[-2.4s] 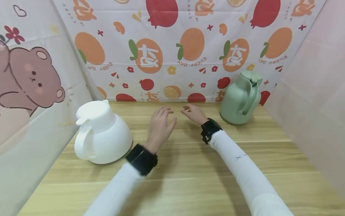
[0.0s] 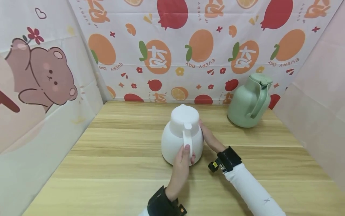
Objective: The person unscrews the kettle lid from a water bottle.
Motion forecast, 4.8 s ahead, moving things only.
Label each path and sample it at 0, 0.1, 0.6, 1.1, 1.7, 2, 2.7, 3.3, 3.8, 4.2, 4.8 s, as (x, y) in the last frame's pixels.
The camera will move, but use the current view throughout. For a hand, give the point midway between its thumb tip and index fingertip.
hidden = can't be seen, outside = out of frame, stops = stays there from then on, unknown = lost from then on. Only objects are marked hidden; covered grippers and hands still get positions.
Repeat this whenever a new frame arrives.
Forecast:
white kettle: (182, 139) (184, 141) (189, 143) stops
white kettle lid: (185, 115) (188, 116) (192, 118) (194, 119) stops
left hand: (182, 150) (186, 151) (189, 154) (176, 136) (197, 129) (198, 129) (201, 125) (203, 122) (195, 120) stops
right hand: (188, 119) (190, 119) (195, 121) (203, 135) (184, 153) (183, 154) (181, 153) stops

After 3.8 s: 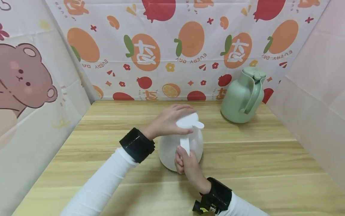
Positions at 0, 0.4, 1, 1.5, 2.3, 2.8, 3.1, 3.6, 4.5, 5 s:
left hand: (185, 121) (186, 118) (185, 121) (185, 119) (182, 122) (184, 121) (178, 124) (181, 122) (177, 125) (180, 124)

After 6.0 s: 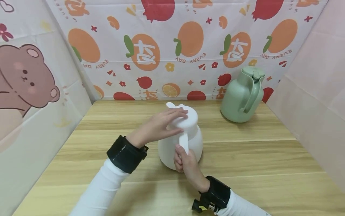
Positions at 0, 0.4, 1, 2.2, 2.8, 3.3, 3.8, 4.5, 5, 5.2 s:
left hand: (177, 125) (180, 124) (179, 123) (173, 123) (179, 123) (169, 122) (176, 123) (186, 117) stops

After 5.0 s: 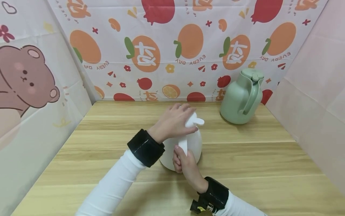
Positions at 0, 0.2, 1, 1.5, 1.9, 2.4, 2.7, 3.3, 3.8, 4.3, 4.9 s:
white kettle: (180, 146) (181, 146) (180, 144) (179, 144) (178, 144) (178, 144) (189, 144) (227, 140) (250, 141) (264, 141) (269, 140)
white kettle lid: (184, 118) (184, 116) (154, 111) (140, 126) (139, 135) (143, 139) (154, 138) (179, 135) (195, 135) (210, 140) (220, 143)
left hand: (187, 118) (186, 117) (141, 97) (121, 117) (120, 128) (125, 133) (135, 134) (160, 131) (178, 129) (192, 133) (203, 138)
right hand: (168, 156) (168, 155) (168, 156) (168, 157) (168, 157) (171, 157) (185, 155) (221, 149) (244, 149) (259, 149) (264, 148)

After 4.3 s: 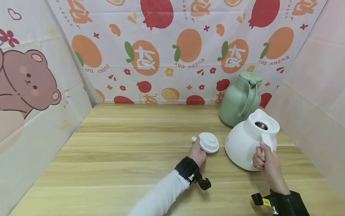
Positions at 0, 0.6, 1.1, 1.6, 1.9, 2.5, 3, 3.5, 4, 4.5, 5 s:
white kettle: (251, 143) (257, 142) (259, 143) (260, 144) (260, 145) (251, 144) stops
white kettle lid: (208, 142) (218, 146) (222, 150) stops
green kettle: (239, 101) (239, 101) (239, 101) (239, 101) (239, 101) (239, 101) (239, 101) (237, 103) (229, 105) (213, 110) (202, 111)
green kettle lid: (250, 77) (250, 77) (250, 77) (250, 77) (250, 77) (250, 77) (250, 77) (250, 77) (241, 79) (219, 83) (209, 84)
left hand: (191, 136) (201, 141) (203, 149) (203, 148) (201, 150) (200, 152) (183, 144) (157, 125) (179, 101) (188, 98) (180, 99)
right hand: (255, 151) (260, 151) (264, 151) (265, 151) (264, 151) (275, 142) (253, 78) (245, 86) (238, 90) (221, 95) (209, 96)

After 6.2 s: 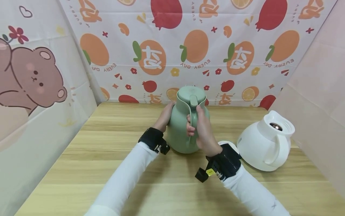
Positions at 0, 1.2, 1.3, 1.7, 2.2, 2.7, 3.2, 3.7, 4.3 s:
green kettle: (187, 124) (182, 140) stops
green kettle lid: (191, 95) (186, 108) (185, 108) (185, 110) (185, 109) (185, 109) stops
left hand: (167, 103) (160, 117) (160, 117) (159, 119) (168, 97) (183, 117) (183, 117) (188, 116) (192, 113)
right hand: (185, 112) (177, 131) (177, 131) (176, 134) (175, 134) (176, 137) (177, 136) (170, 148) (171, 149)

